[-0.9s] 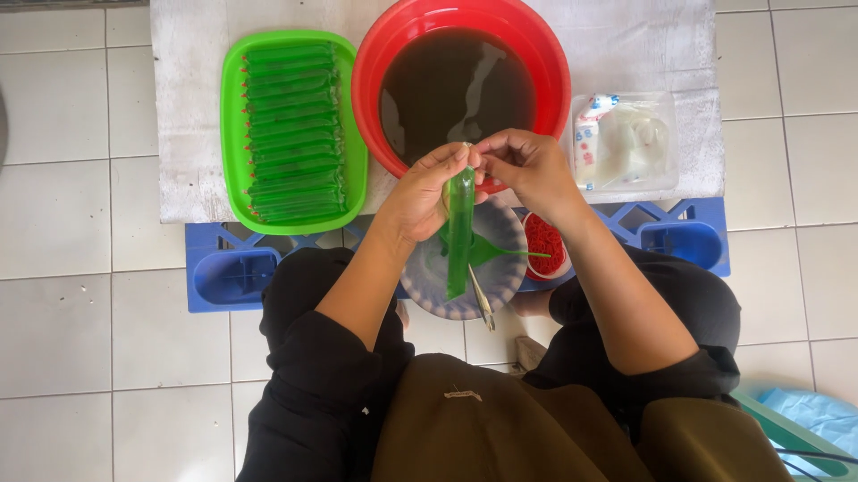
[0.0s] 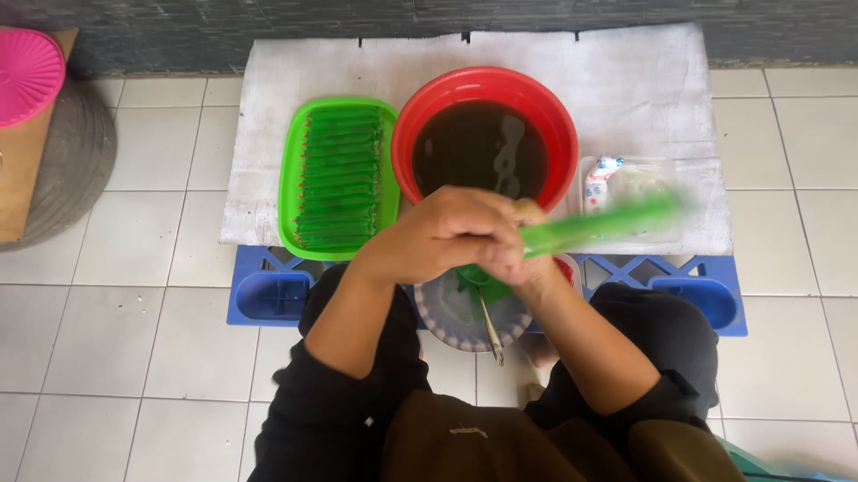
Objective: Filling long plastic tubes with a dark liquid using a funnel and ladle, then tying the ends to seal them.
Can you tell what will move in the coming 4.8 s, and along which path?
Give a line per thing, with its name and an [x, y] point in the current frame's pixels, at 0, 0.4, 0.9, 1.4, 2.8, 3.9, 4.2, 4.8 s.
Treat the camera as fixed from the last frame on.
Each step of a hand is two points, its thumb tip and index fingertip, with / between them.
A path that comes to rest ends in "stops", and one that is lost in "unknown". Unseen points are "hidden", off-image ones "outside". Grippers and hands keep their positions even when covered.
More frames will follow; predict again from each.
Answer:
green liquid-filled plastic tube: [597, 225] [596, 142] [461, 227] [511, 102] [532, 94] [471, 195] [463, 217] [472, 224]
small red rubber band: hidden hidden [514, 169] hidden hidden hidden hidden [468, 200]
left hand: [517, 245]/[513, 252] [509, 198]/[514, 202] [493, 169]/[497, 178] [507, 165]/[512, 175] [528, 152]/[533, 161] [462, 185]/[467, 190] [454, 195]/[460, 201] [463, 188]/[468, 196]
right hand: [522, 186]/[519, 202] [504, 191]/[511, 210] [533, 177]/[541, 183] [512, 192]/[519, 202] [559, 175]/[551, 190] [470, 200]/[464, 181] [455, 201]/[454, 199] [471, 203]/[473, 208]

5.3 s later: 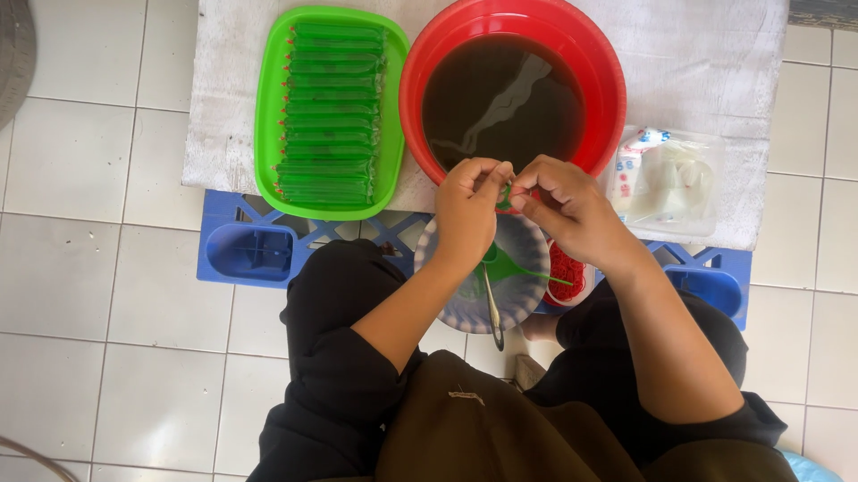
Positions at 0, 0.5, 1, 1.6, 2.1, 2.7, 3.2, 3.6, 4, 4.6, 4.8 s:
green liquid-filled plastic tube: [504, 195] [514, 197] [507, 184] [516, 198] [518, 199] [529, 193] [522, 228] [515, 235] [518, 233] [524, 229] [501, 203]
small red rubber band: hidden hidden hidden hidden hidden hidden hidden hidden hidden [535, 170] [479, 126]
left hand: [506, 164]/[510, 176] [505, 156]/[510, 172] [491, 153]/[499, 165] [518, 169]/[513, 182] [524, 166]/[518, 160] [527, 180]/[532, 171] [550, 195]/[542, 170] [550, 194]/[539, 183] [552, 193]/[544, 177] [546, 180]/[532, 161] [484, 134]/[475, 124]
right hand: [514, 199]/[514, 201] [503, 209]/[519, 210] [544, 171]/[521, 163] [514, 191]/[517, 183] [534, 180]/[535, 186] [540, 179]/[546, 182] [538, 177]/[544, 178] [547, 177]/[550, 180] [548, 179]/[555, 178] [550, 168]/[547, 162] [512, 219]/[530, 183]

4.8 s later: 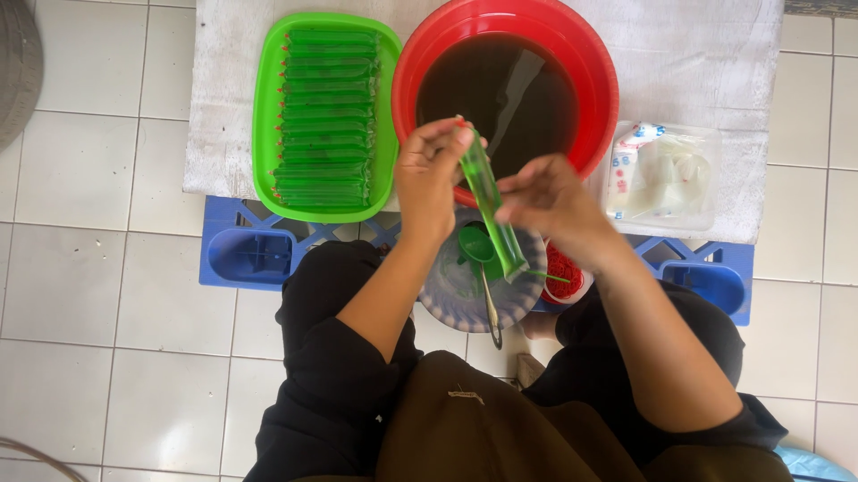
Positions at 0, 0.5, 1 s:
green liquid-filled plastic tube: [489, 201] [492, 169] [391, 171]
small red rubber band: [464, 125] [444, 119] [319, 182]
left hand: [469, 133]/[460, 123] [452, 175]/[454, 129] [372, 185]/[395, 172]
right hand: [500, 216]/[518, 180] [509, 214]/[527, 188] [516, 187]/[533, 158]

